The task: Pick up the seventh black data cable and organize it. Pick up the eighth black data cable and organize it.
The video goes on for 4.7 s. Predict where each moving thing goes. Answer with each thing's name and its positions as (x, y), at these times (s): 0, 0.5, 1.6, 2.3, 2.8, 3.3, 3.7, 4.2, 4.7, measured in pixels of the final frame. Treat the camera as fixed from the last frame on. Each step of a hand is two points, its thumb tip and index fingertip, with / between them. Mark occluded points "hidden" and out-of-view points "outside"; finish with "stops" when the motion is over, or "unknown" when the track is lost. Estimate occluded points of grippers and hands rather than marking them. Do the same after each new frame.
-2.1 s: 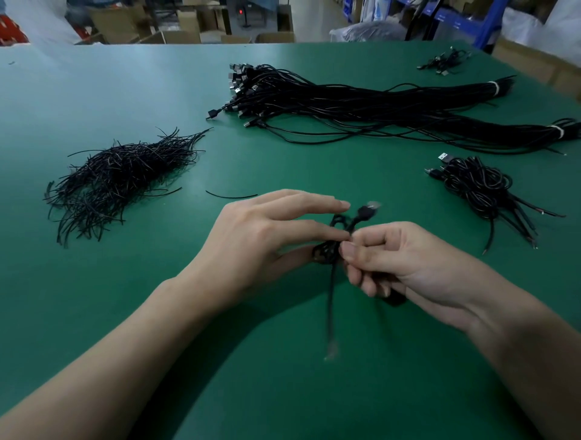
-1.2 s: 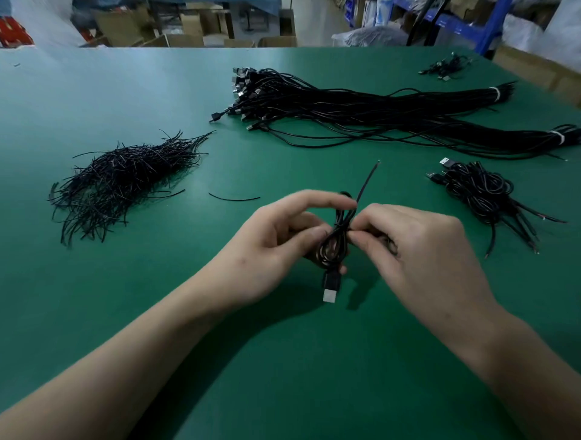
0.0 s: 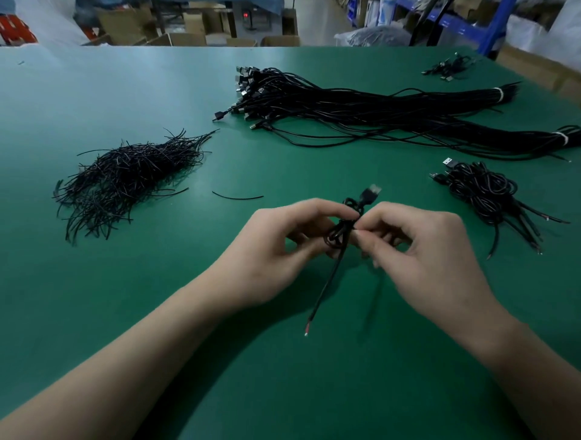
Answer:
black USB data cable: (343, 229) (335, 233) (326, 239) (334, 241) (318, 254) (327, 243) (428, 185) (441, 191) (463, 193)
left hand: (333, 239)/(351, 218) (342, 226)/(332, 221) (335, 221)/(328, 220) (343, 233)/(326, 252) (338, 233)/(332, 230) (320, 207)/(335, 223) (293, 187)/(310, 190) (319, 216)/(326, 227) (267, 163)/(268, 152)
right hand: (353, 236)/(357, 244) (342, 237)/(357, 246) (335, 244)/(348, 251) (341, 246)/(353, 253) (336, 254)/(345, 257) (352, 234)/(353, 231) (445, 187)/(463, 196) (424, 208)/(451, 197) (379, 210)/(398, 191)

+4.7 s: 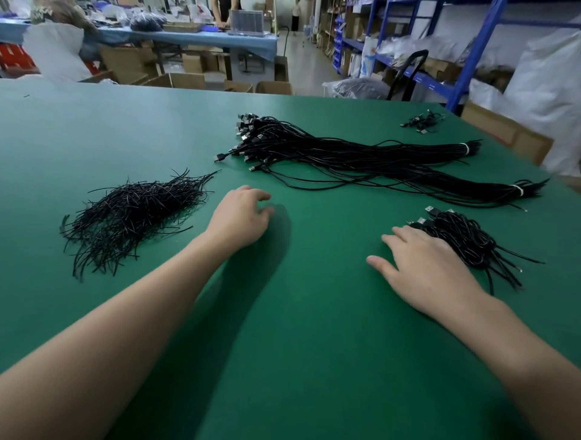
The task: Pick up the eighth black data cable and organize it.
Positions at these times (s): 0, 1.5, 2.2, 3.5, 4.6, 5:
black USB data cable: hidden (280, 151) (345, 205) (376, 199) (314, 168) (316, 189)
black USB data cable: hidden hidden (359, 200) (378, 203) (389, 191) (389, 191)
left hand: (267, 206)/(268, 195) (280, 138)/(268, 150) (282, 215)/(277, 232) (329, 206)/(327, 212) (329, 123)/(339, 127) (324, 136)/(324, 147)
right hand: (369, 253)/(385, 235) (324, 182)/(328, 180) (415, 177)/(398, 174) (455, 188)/(469, 190) (334, 176)/(309, 215) (316, 192)/(303, 235)

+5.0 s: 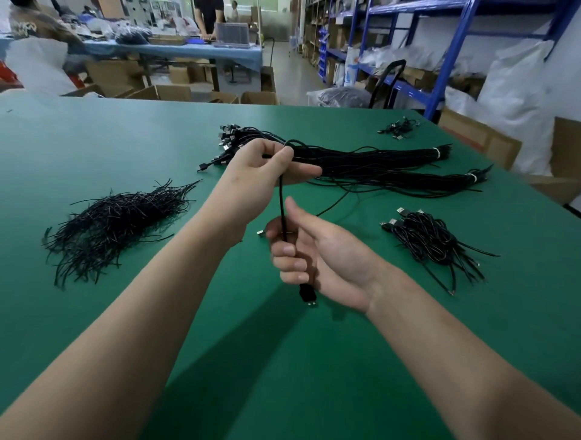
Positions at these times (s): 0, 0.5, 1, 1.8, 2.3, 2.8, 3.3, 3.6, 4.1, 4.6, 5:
black USB data cable: (282, 195) (286, 190) (325, 158) (354, 179) (314, 170) (346, 174) (364, 175) (334, 175) (370, 164) (340, 157) (330, 191)
left hand: (289, 147)/(290, 157) (295, 153)/(290, 165) (291, 135)/(291, 147) (336, 198)/(326, 216) (327, 177)/(307, 173) (311, 140)/(324, 154) (341, 186)/(341, 197) (328, 159)/(312, 157) (327, 166)/(338, 171) (332, 165)/(332, 172) (318, 168)/(315, 161)
right hand: (281, 198)/(269, 237) (277, 194)/(289, 228) (308, 126)/(341, 170) (373, 127)/(348, 144) (314, 140)/(316, 193) (333, 131)/(328, 161) (359, 128)/(340, 155) (326, 136)/(317, 199) (362, 104)/(345, 126) (330, 142)/(333, 173) (312, 173)/(314, 220)

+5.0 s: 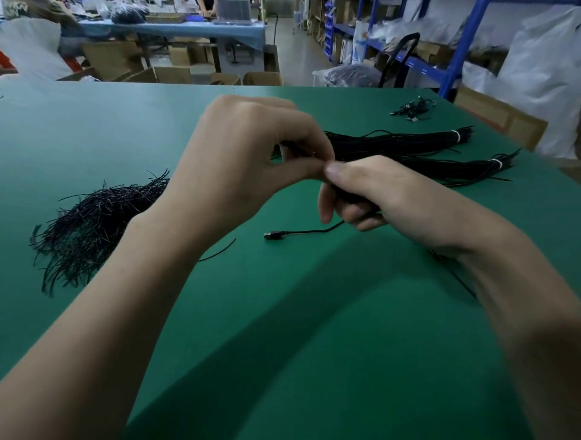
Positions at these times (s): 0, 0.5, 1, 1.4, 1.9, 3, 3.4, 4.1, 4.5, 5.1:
black USB data cable: (343, 189) (348, 210) (339, 210) (336, 204) (321, 189) (325, 256) (315, 264) (320, 269) (331, 266) (333, 268)
left hand: (330, 161)/(326, 152) (344, 201)/(340, 196) (330, 209)/(328, 205) (320, 191)/(317, 197) (305, 176)/(303, 188) (308, 258)/(305, 289) (310, 269)/(317, 291) (316, 279)/(314, 304) (300, 266)/(291, 286) (212, 237)/(205, 244)
right hand: (322, 168)/(324, 221) (339, 222)/(339, 253) (328, 209)/(326, 234) (322, 188)/(329, 185) (353, 194)/(337, 225) (319, 231)/(311, 251) (313, 238)/(301, 259) (320, 236)/(307, 259) (336, 226)/(327, 252) (333, 229)/(327, 258)

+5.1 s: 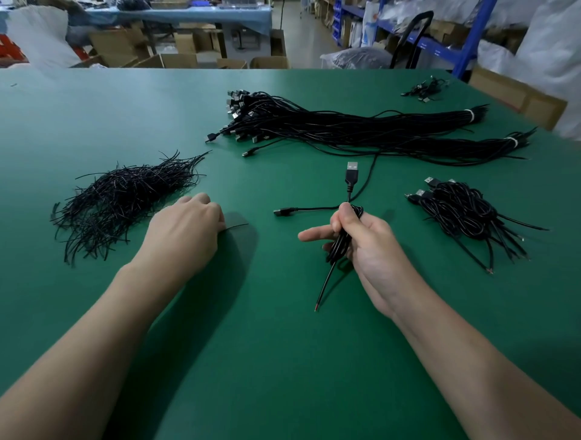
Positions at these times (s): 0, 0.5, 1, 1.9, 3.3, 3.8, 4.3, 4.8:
black USB data cable: (342, 239) (345, 237) (335, 235) (338, 235) (328, 238) (328, 234) (320, 239) (326, 240)
black twist tie: (228, 228) (240, 229) (323, 240) (325, 238) (328, 253) (325, 261) (319, 261) (318, 254)
left hand: (222, 213)/(216, 220) (235, 222)/(232, 227) (324, 233)/(324, 240) (314, 239)/(321, 215) (323, 240)/(326, 215) (328, 247)/(325, 214) (324, 244)/(326, 215) (324, 248)/(330, 220)
right hand: (342, 201)/(336, 230) (346, 200)/(333, 227) (328, 200)/(315, 235) (337, 206)/(315, 228) (328, 209)/(294, 213) (329, 211)/(295, 213) (323, 213)/(292, 230) (321, 222)/(308, 239)

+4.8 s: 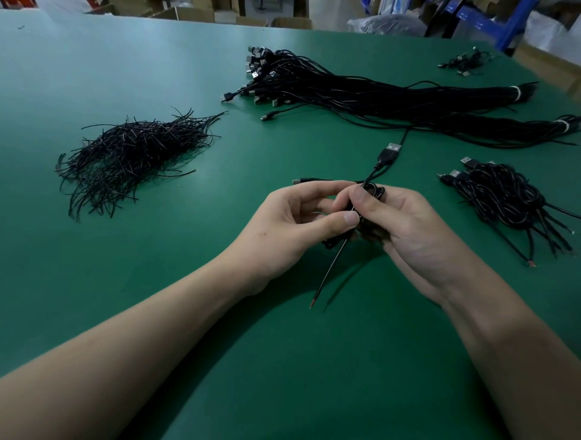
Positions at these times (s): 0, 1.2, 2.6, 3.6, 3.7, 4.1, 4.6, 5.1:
black USB data cable: (354, 213) (352, 214) (330, 195) (334, 189) (334, 188) (334, 194) (331, 203) (319, 211)
black twist tie: (358, 222) (356, 224) (339, 208) (342, 199) (338, 200) (334, 208) (336, 219) (330, 213)
left hand: (352, 221)/(359, 192) (356, 231)/(333, 220) (335, 209)/(344, 188) (328, 200)/(341, 180) (327, 198)/(338, 179) (327, 203)/(336, 186) (340, 210)/(340, 201) (333, 209)/(342, 212)
right hand: (351, 191)/(333, 210) (349, 196)/(350, 209) (344, 206)/(348, 220) (349, 188)/(344, 212) (342, 192)/(338, 211) (336, 207)/(338, 209) (330, 216)/(329, 221) (330, 214)/(331, 227)

